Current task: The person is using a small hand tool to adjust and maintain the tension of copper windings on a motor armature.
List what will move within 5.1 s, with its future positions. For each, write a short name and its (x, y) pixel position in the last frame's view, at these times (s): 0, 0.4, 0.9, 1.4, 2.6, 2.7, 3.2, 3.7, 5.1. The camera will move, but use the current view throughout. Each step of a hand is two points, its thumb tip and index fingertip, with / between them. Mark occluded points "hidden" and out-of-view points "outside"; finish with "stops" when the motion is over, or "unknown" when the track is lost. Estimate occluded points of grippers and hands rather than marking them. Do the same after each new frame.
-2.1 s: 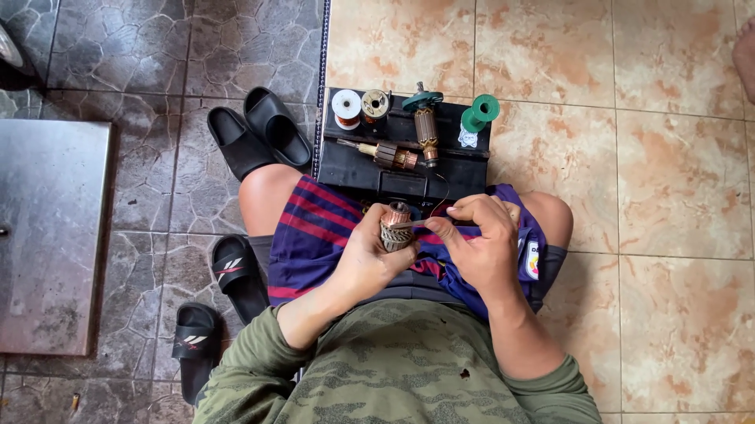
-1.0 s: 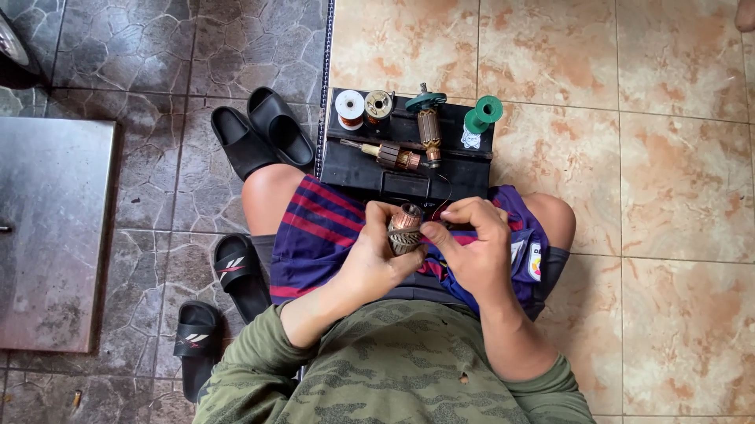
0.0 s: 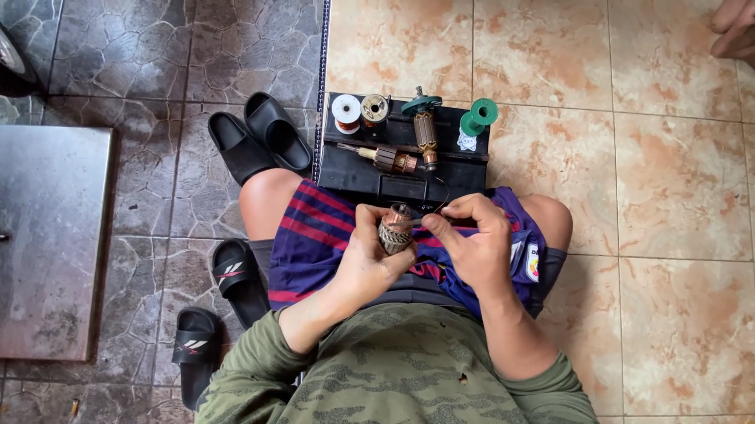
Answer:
left hand: (417, 250)/(395, 220) (416, 249)/(397, 220) (419, 259)/(406, 229) (417, 263)/(409, 229) (415, 252)/(411, 231) (419, 254)/(413, 231) (432, 254)/(413, 228) (431, 252)/(414, 231) (426, 262)/(419, 242)

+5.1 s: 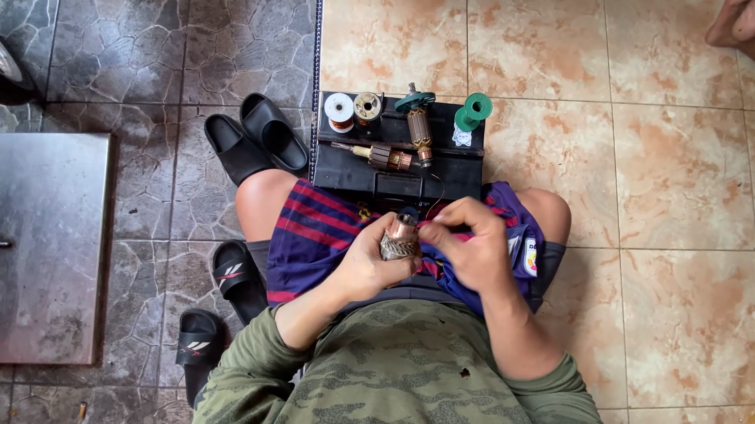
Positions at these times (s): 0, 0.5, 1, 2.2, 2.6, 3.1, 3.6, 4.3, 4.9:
motor armature with copper commutator: (399, 239) (397, 242) (402, 252) (402, 259) (405, 257) (389, 247) (392, 249) stops
metal file with dark handle: (425, 230) (426, 230) (426, 240) (428, 245) (429, 243) (490, 214) (430, 232) (457, 227) (440, 234)
left hand: (422, 262)/(414, 242) (416, 264)/(414, 252) (423, 272)/(415, 249) (423, 278)/(412, 250) (423, 274)/(413, 247) (406, 266)/(397, 243) (406, 263)/(402, 242) (404, 267)/(394, 249) (412, 273)/(408, 245)
right hand: (416, 230)/(435, 227) (423, 227)/(441, 225) (415, 249)/(431, 237) (418, 259)/(434, 246) (420, 258)/(434, 243) (491, 207)/(487, 208) (432, 245)/(430, 225) (471, 242)/(457, 225) (450, 247)/(441, 232)

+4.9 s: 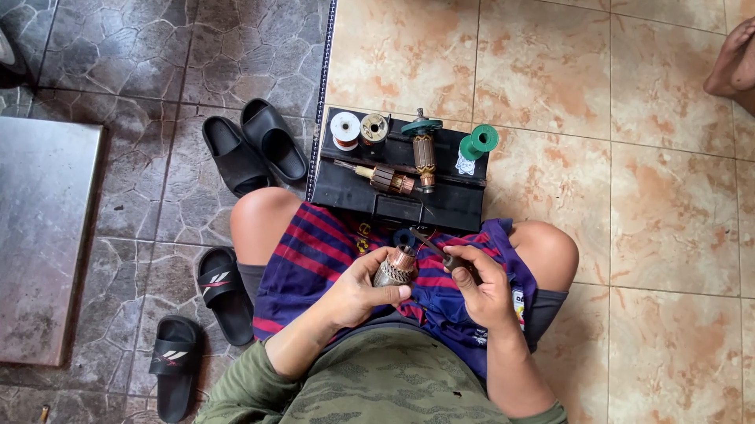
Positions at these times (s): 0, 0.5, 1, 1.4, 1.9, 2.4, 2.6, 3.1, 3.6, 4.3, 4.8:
metal file with dark handle: (444, 254) (438, 261) (438, 254) (439, 253) (437, 255) (434, 260) stops
left hand: (414, 292)/(411, 263) (409, 284)/(412, 253) (406, 280)/(407, 256) (404, 282)/(406, 254) (405, 282)/(406, 255) (405, 277)/(409, 255) (378, 244)/(407, 249) (376, 243)/(406, 251) (372, 242)/(405, 255) (370, 244)/(411, 259) (374, 242)/(400, 249)
right hand: (454, 268)/(444, 252) (445, 271)/(440, 252) (444, 267)/(440, 250) (446, 266)/(441, 249) (447, 267)/(440, 250) (442, 270)/(437, 253) (438, 270)/(437, 254) (435, 273)/(436, 258) (435, 269)/(437, 256) (429, 272)/(431, 259) (435, 271)/(436, 258)

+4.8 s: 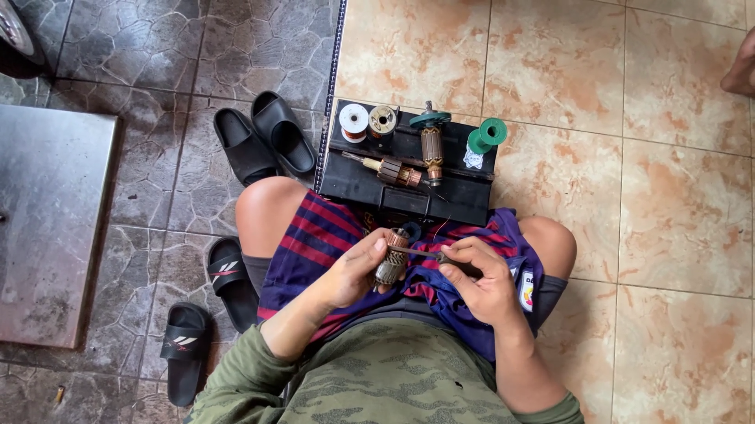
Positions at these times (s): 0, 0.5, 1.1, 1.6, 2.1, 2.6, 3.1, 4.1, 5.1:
motor armature with copper commutator: (393, 260) (403, 270) (393, 259) (401, 268) (404, 260) (411, 262) (407, 255) (409, 256) (397, 247)
metal file with dark handle: (435, 256) (431, 255) (436, 253) (431, 254) (466, 247) (451, 251) (421, 254) (427, 255) (450, 240)
left hand: (378, 236)/(404, 243) (377, 234)/(418, 253) (380, 235)/(404, 248) (377, 238)/(411, 255) (426, 293)/(427, 253) (432, 285)/(425, 258) (439, 275)/(425, 246) (434, 272)/(426, 248) (420, 267)/(411, 247)
right hand: (439, 266)/(439, 253) (433, 265)/(435, 252) (439, 263)/(440, 251) (434, 262)/(434, 249) (460, 251)/(461, 238) (446, 251)/(451, 244) (424, 250)/(429, 241) (431, 252)/(438, 245) (450, 240)/(457, 235)

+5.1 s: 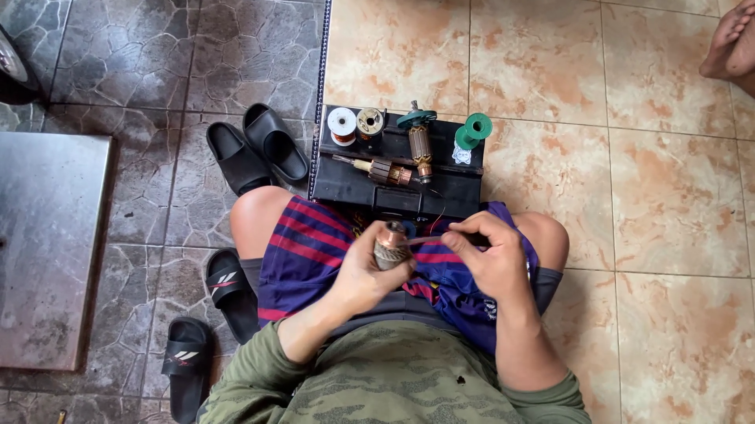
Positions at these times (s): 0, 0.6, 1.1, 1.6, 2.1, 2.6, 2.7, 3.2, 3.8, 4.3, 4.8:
metal file with dark handle: (442, 238) (442, 238) (415, 251) (412, 253) (426, 248) (430, 238) (415, 247) (421, 244) (417, 250) (460, 243) (436, 252)
left hand: (415, 266)/(404, 246) (416, 271)/(406, 252) (417, 276)/(412, 261) (417, 277)/(407, 261) (415, 278)/(407, 259) (410, 272)/(405, 253) (416, 275)/(410, 259) (420, 278)/(413, 261) (417, 275)/(409, 258) (408, 277)/(403, 248) (407, 266)/(407, 245)
right hand: (442, 237)/(449, 232) (439, 234)/(446, 230) (417, 247)/(429, 240) (413, 247)/(422, 241) (426, 244)/(435, 239) (432, 234)/(441, 233) (415, 241)/(424, 239) (422, 238)/(431, 238) (415, 246)/(422, 239) (456, 242)/(448, 239) (437, 251)/(433, 247)

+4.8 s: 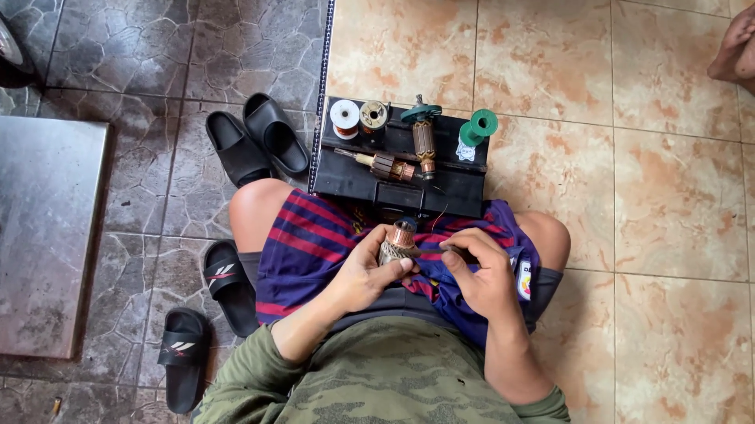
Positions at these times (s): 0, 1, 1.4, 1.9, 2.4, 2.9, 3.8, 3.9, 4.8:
motor armature with copper commutator: (396, 247) (409, 260) (403, 265) (383, 217) (401, 211) (404, 234) (413, 242) (412, 242) (404, 238)
metal file with dark handle: (441, 250) (432, 256) (524, 230) (491, 227) (481, 254) (491, 307) (490, 301) (491, 313) (478, 322)
left hand: (411, 263)/(412, 241) (428, 282)/(421, 257) (426, 295)/(413, 256) (406, 242)/(392, 199) (396, 184)/(410, 197) (397, 205)/(417, 216) (419, 209)/(430, 227) (418, 207)/(430, 226) (401, 202)/(424, 216)
right hand: (442, 249)/(438, 244) (429, 252)/(432, 249) (541, 224)/(509, 227) (511, 245)/(495, 230) (458, 281)/(484, 250) (467, 336)/(488, 313) (454, 285)/(453, 269) (442, 288)/(457, 284) (429, 275)/(442, 285)

